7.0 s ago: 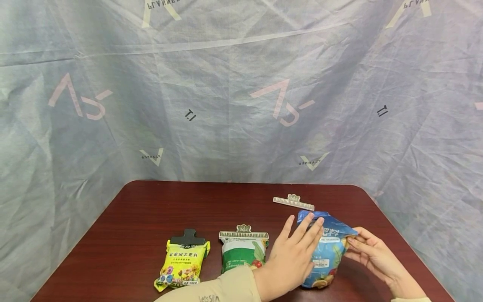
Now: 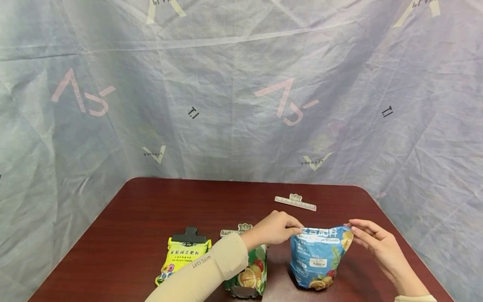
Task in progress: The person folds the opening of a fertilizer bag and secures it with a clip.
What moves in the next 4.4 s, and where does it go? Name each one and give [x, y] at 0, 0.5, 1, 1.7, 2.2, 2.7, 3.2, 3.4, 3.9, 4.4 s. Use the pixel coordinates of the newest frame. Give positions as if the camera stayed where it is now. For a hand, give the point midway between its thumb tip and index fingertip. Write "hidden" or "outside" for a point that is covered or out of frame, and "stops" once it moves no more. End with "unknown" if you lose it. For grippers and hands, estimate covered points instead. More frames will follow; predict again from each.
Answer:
left hand: [305, 232] [306, 233] [307, 234] [306, 237] [309, 237] [307, 217] [304, 207] stops
right hand: [352, 227] [342, 226] [329, 236] [330, 237] [332, 239] [332, 239] [332, 240] stops

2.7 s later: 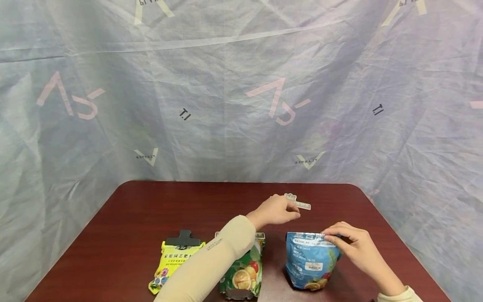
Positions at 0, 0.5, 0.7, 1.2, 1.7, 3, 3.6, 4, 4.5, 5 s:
left hand: [301, 217] [298, 206] [296, 205] [297, 205] [295, 204] [288, 207] [284, 204] [286, 211] stops

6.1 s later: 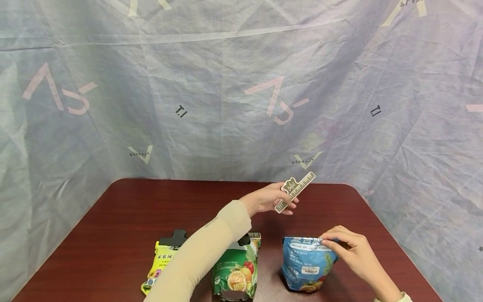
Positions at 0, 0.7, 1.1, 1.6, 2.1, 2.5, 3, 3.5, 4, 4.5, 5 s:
white piano-key clip: [294, 191] [291, 205] [294, 207] [302, 215] [311, 221] [313, 229] [314, 234] [315, 239] [317, 239] stops
left hand: [297, 197] [297, 198] [299, 204] [305, 215] [316, 220] [317, 228] [319, 234] [315, 232] [320, 231] [323, 233] [321, 235]
right hand: [323, 243] [323, 243] [323, 243] [322, 243] [326, 242] [330, 240] [332, 240] [333, 242] [332, 240] [332, 244] [332, 246]

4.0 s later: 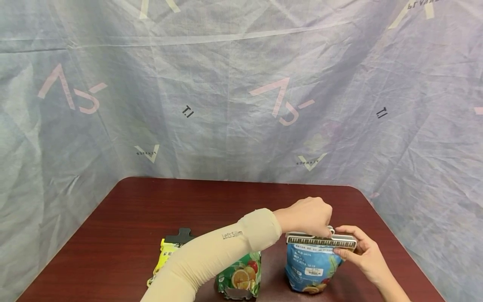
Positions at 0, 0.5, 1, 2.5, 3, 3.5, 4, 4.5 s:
left hand: [324, 232] [327, 234] [325, 236] [324, 245] [318, 245] [306, 246] [300, 245] [300, 245]

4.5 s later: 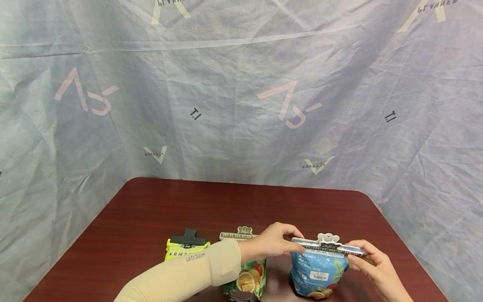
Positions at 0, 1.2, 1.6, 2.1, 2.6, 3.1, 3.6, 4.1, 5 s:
blue fertilizer bag: [318, 273] [317, 270] [316, 270] [314, 270] [311, 271] stops
white piano-key clip: [328, 244] [322, 238] [320, 237] [317, 237] [313, 240] [311, 241] [307, 244] stops
left hand: [306, 248] [304, 240] [302, 239] [301, 238] [297, 242] [295, 243] [295, 241] [298, 239] unknown
right hand: [349, 252] [344, 246] [341, 245] [339, 245] [335, 246] [332, 248] stops

